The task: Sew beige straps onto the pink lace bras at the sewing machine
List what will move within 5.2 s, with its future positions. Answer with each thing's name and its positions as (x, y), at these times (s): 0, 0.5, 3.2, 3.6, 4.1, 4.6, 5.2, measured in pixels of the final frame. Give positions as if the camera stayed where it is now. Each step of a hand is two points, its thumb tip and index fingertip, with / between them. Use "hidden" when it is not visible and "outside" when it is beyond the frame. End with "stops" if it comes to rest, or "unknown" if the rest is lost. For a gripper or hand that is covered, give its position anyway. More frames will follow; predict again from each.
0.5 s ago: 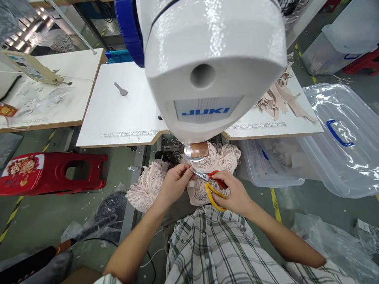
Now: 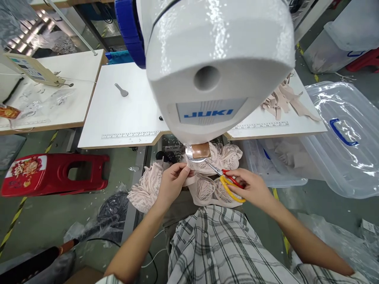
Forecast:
red and yellow scissors: (227, 180) (253, 116) stops
pink lace bra: (213, 191) (224, 189) (214, 160) (219, 160) (217, 163) (221, 191) (233, 213)
left hand: (189, 167)/(191, 171) (188, 167)/(191, 167) (193, 151)/(193, 153) (195, 152)/(196, 152) (191, 155)/(195, 153) (204, 181)/(205, 184) (213, 255)/(201, 257)
right hand: (229, 183)/(224, 177) (245, 132)/(242, 126) (201, 127)/(201, 128) (206, 125)/(206, 127) (215, 131)/(212, 138) (212, 200)/(211, 206) (233, 181)/(225, 179)

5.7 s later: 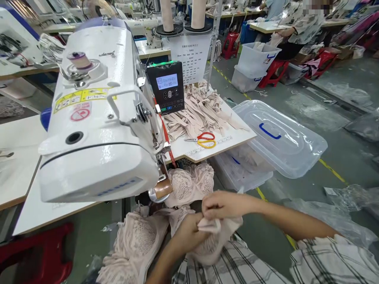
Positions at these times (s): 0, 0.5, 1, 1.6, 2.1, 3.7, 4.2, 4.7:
pink lace bra: (210, 235) (195, 236) (192, 242) (189, 253) (179, 241) (170, 236) (173, 223) (175, 211)
beige strap: hidden hidden (186, 128) (184, 218) (175, 204) hidden hidden hidden
left hand: (215, 229)/(210, 230) (191, 213)/(183, 229) (174, 212)/(176, 223) (184, 214)/(178, 231) (180, 218)/(172, 234) (158, 199)/(162, 189) (158, 199)/(161, 188) (156, 202)/(159, 192)
right hand: (202, 186)/(198, 176) (187, 122)/(188, 120) (181, 138)/(186, 137) (186, 215)/(180, 224) (173, 217)/(175, 221) unknown

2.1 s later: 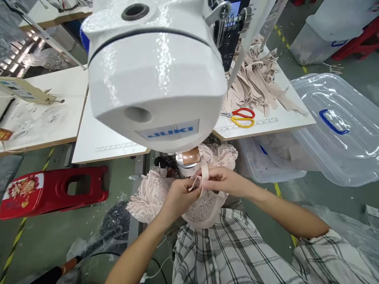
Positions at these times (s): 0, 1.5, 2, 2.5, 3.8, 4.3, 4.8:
pink lace bra: (204, 207) (196, 199) (200, 189) (203, 180) (206, 171) (216, 176) (218, 171)
left hand: (207, 188)/(195, 198) (187, 164)/(190, 156) (187, 164)/(190, 155) (185, 166)/(187, 158) (186, 166)/(181, 157) (198, 169)/(195, 152) (193, 171)/(185, 156)

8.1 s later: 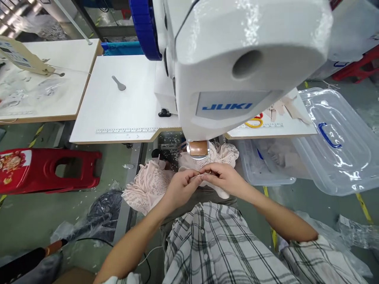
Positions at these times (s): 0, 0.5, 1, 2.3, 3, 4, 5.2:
pink lace bra: (208, 181) (198, 175) (187, 181) (184, 171) (189, 170) (197, 168) (208, 176)
beige strap: (200, 174) (194, 170) (188, 165) (193, 171) (201, 174) (208, 171) hidden
left hand: (203, 175)/(200, 185) (208, 191)/(207, 187) (194, 181)/(191, 193) (192, 176)/(193, 177) (197, 175)/(196, 174) (202, 174)/(199, 180) (174, 192)/(185, 158)
right hand: (201, 175)/(198, 176) (201, 166)/(201, 169) (194, 185)/(191, 177) (195, 173)/(193, 175) (201, 175)/(201, 178) (209, 174)/(211, 172) (218, 172)/(212, 171)

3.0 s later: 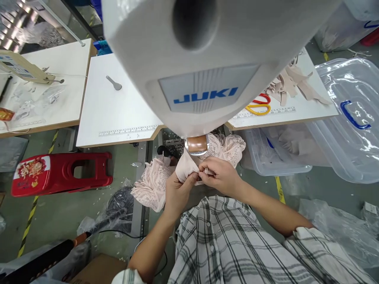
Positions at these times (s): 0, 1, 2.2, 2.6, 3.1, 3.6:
pink lace bra: (188, 167) (197, 166) (206, 174) (191, 152) (190, 150) (195, 150)
beige strap: (201, 171) (209, 167) hidden hidden hidden hidden
left hand: (197, 173)/(196, 172) (202, 172)/(199, 177) (169, 194)/(182, 156) (196, 169)/(199, 152) (197, 161)/(204, 144) (200, 160)/(206, 143)
right hand: (201, 172)/(201, 175) (210, 171)/(211, 169) (216, 170)/(210, 169) (205, 144)/(209, 149) (207, 141)/(202, 144) (210, 140)/(204, 141)

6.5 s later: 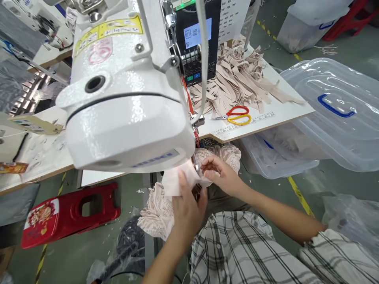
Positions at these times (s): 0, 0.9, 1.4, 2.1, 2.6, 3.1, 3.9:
red and yellow scissors: (234, 116) (234, 116) (234, 116) (236, 125) (219, 195) (217, 196) (206, 197)
pink lace bra: (187, 177) (197, 182) (193, 182) (194, 182) (186, 185) (181, 187) (179, 184)
beige strap: hidden (192, 186) (192, 189) (182, 199) (181, 195) (177, 193) (174, 190)
left hand: (204, 188)/(184, 173) (193, 187)/(197, 197) (192, 190)/(195, 202) (184, 186)/(184, 195) (183, 186)/(187, 194) (179, 190)/(181, 198) (178, 187)/(180, 199)
right hand: (201, 174)/(201, 167) (201, 184)/(195, 181) (195, 186)/(194, 190) (233, 127)/(233, 121) (221, 199)/(214, 189) (218, 198)/(209, 189) (206, 197)/(199, 190)

